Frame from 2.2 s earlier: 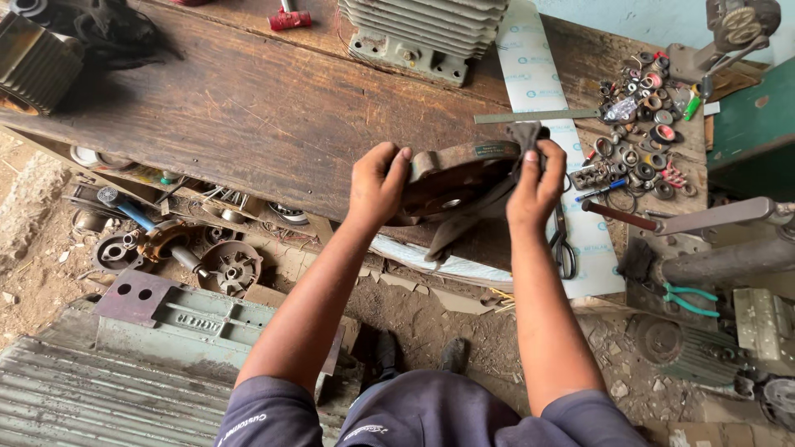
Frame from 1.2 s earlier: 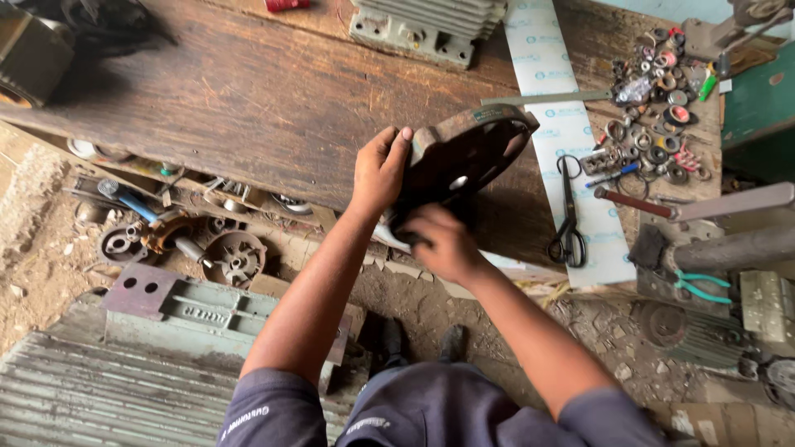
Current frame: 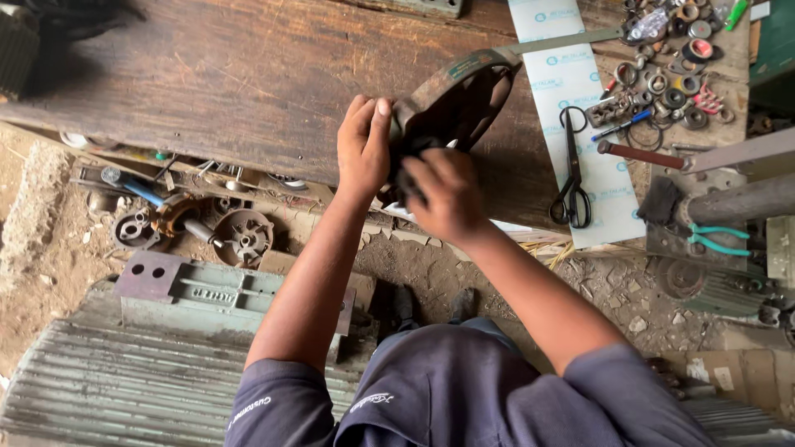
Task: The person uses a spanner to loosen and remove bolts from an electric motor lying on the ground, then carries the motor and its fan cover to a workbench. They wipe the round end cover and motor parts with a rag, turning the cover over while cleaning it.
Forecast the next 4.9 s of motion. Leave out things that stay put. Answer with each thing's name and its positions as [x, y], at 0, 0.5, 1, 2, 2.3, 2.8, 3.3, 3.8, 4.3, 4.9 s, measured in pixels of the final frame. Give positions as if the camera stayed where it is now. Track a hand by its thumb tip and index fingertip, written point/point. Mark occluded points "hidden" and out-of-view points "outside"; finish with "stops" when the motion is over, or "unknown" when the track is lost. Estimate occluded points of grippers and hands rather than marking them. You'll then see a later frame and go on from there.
round metal motor end cover: [455, 112] [444, 108] [456, 117] [428, 113] [454, 124] [433, 113] [448, 116] [452, 113] [448, 116] [446, 127]
dark grey rag: [412, 174] [405, 159] [410, 177] [404, 123] [461, 174] [450, 191] [470, 179] [457, 167] [451, 160] [474, 152]
left hand: [386, 105]/[393, 108] [396, 100]/[385, 104] [422, 99]/[395, 99] [377, 97]/[362, 102] [417, 91]/[407, 76] [405, 42]/[398, 43] [455, 41]/[440, 40] [468, 40]/[452, 41] [465, 49]/[450, 47] [466, 63]/[448, 60]
right hand: [419, 196]/[410, 170] [403, 184]/[395, 164] [404, 192]/[405, 174] [418, 146]/[407, 136] [490, 155]/[473, 132] [482, 183]/[464, 162] [500, 171]/[488, 146] [489, 159]/[477, 146] [482, 145]/[474, 127] [499, 134]/[495, 113]

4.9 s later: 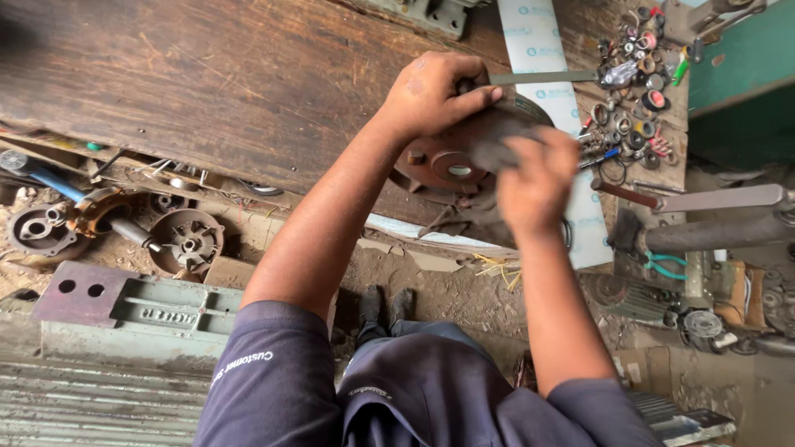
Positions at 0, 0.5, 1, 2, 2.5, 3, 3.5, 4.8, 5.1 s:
round metal motor end cover: [465, 154] [469, 147] [468, 154] [469, 138] [464, 135] [459, 134] [462, 135] stops
dark grey rag: [489, 180] [506, 186] [485, 174] [477, 186] [446, 197] [447, 202] [444, 206] [428, 209] [446, 206]
left hand: [495, 96]/[472, 88] [498, 87]/[469, 81] [495, 96]/[470, 88] [492, 62]/[470, 60] [489, 61]/[462, 58] [480, 57]/[453, 45] [477, 61]/[452, 55] [479, 77]/[450, 72] [477, 74]/[448, 71]
right hand: [514, 165]/[515, 146] [529, 179]/[535, 154] [515, 181]/[514, 150] [493, 195]/[498, 172] [460, 201]/[464, 178] [469, 191]/[461, 171] [463, 204]/[456, 184] [432, 223]/[426, 206] [429, 228]/[427, 209]

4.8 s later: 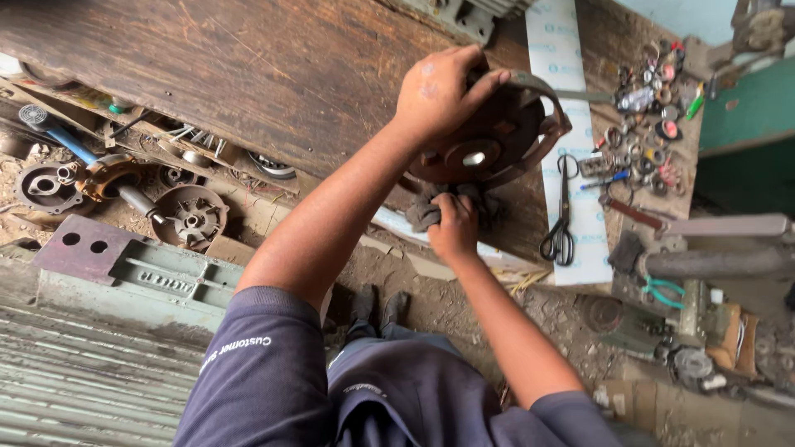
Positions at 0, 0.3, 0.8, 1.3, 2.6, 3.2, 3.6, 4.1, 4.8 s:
round metal motor end cover: [482, 139] [482, 139] [476, 134] [482, 134] [479, 137] [470, 134] [479, 146] [481, 155] [486, 154]
dark grey rag: [437, 207] [454, 207] [467, 213] [421, 258] [491, 188] [468, 209] [481, 214] [469, 205] [521, 198]
left hand: [505, 77]/[477, 71] [503, 75]/[475, 70] [491, 64]/[463, 60] [491, 67]/[463, 64] [494, 74]/[465, 72] [471, 68]/[448, 67] [479, 85]/[455, 82] [481, 104]/[459, 98] [485, 109]/[459, 101]
right hand: [439, 221]/[435, 204] [436, 227]/[435, 208] [476, 222]/[492, 194] [456, 254]/[457, 243] [480, 214]/[485, 198] [480, 202]/[483, 181] [520, 188]/[518, 172] [486, 189]/[493, 185] [567, 169]/[582, 162]

